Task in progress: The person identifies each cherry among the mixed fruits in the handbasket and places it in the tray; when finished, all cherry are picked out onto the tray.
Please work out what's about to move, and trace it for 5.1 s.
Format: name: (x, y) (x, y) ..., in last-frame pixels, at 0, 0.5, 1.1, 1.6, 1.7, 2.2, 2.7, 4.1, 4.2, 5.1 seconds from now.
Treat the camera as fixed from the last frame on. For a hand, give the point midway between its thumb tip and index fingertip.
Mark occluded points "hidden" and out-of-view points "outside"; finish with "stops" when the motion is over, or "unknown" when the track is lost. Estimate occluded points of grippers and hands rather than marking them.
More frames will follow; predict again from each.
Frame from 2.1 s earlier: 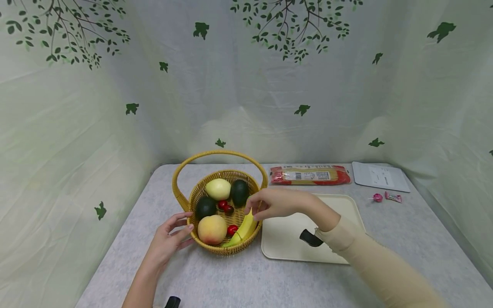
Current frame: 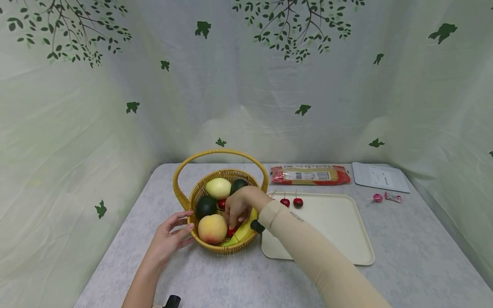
red cherry: (230, 233) (231, 232) hidden hidden hidden (232, 213) (232, 206) (279, 201) (284, 200) (313, 196)
right hand: (223, 228) (223, 228) (225, 225) (224, 219) (224, 219) (226, 216) (224, 210) (266, 208) (271, 206) (300, 200)

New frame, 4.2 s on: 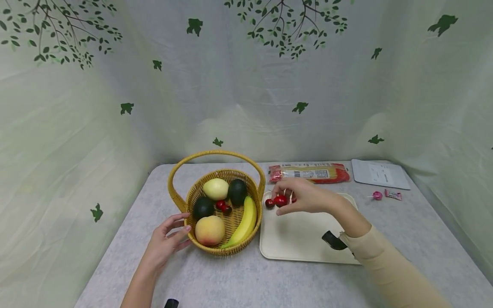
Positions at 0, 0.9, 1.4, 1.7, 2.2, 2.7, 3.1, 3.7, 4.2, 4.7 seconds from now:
red cherry: (280, 201) (311, 196) (311, 200) stops
right hand: (268, 207) (298, 200) (297, 204) (296, 204) (295, 206) (298, 205) (300, 204) (287, 196) (259, 202) (233, 210)

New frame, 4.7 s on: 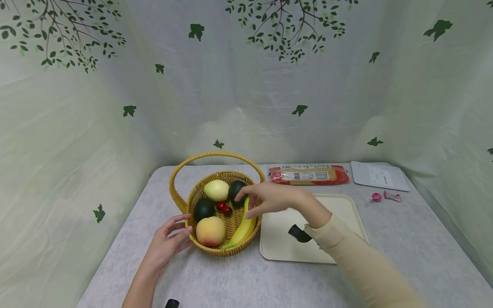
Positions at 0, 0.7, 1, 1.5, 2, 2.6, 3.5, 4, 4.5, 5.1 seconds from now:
right hand: (234, 210) (211, 209) (207, 210) (211, 211) (216, 213) (216, 213) (219, 221) (221, 221) (217, 215) (221, 212)

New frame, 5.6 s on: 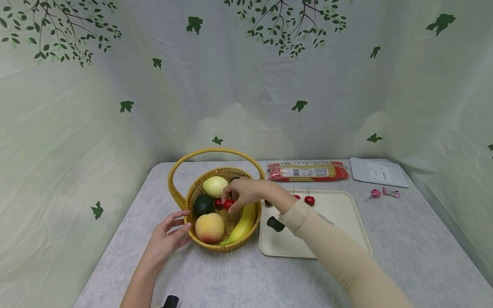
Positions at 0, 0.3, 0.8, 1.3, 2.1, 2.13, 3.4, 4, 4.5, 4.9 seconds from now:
red cherry: (229, 204) (230, 202) (245, 197) (264, 195) (309, 189) (312, 189) (323, 200) stops
right hand: (220, 208) (221, 206) (235, 201) (254, 199) (300, 192) (301, 192) (312, 203) (311, 196) (287, 192) (261, 201)

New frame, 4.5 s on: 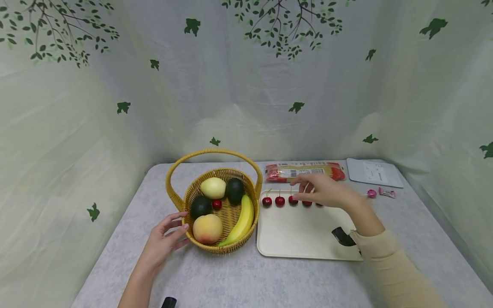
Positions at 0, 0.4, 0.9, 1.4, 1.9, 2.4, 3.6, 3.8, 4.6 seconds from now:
right hand: (285, 193) (259, 202) (231, 206) (213, 202) (205, 200) (202, 202) (205, 208) (205, 208) (209, 211)

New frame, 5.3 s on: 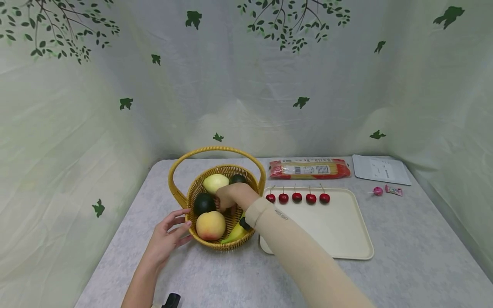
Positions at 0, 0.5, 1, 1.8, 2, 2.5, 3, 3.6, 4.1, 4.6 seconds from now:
red cherry: hidden hidden hidden (227, 202) (231, 207) (247, 206) (267, 203) (307, 192) (335, 192) (341, 198)
right hand: (215, 210) (216, 210) (217, 211) (218, 206) (222, 210) (238, 210) (257, 207) (296, 194) (324, 195) (331, 201)

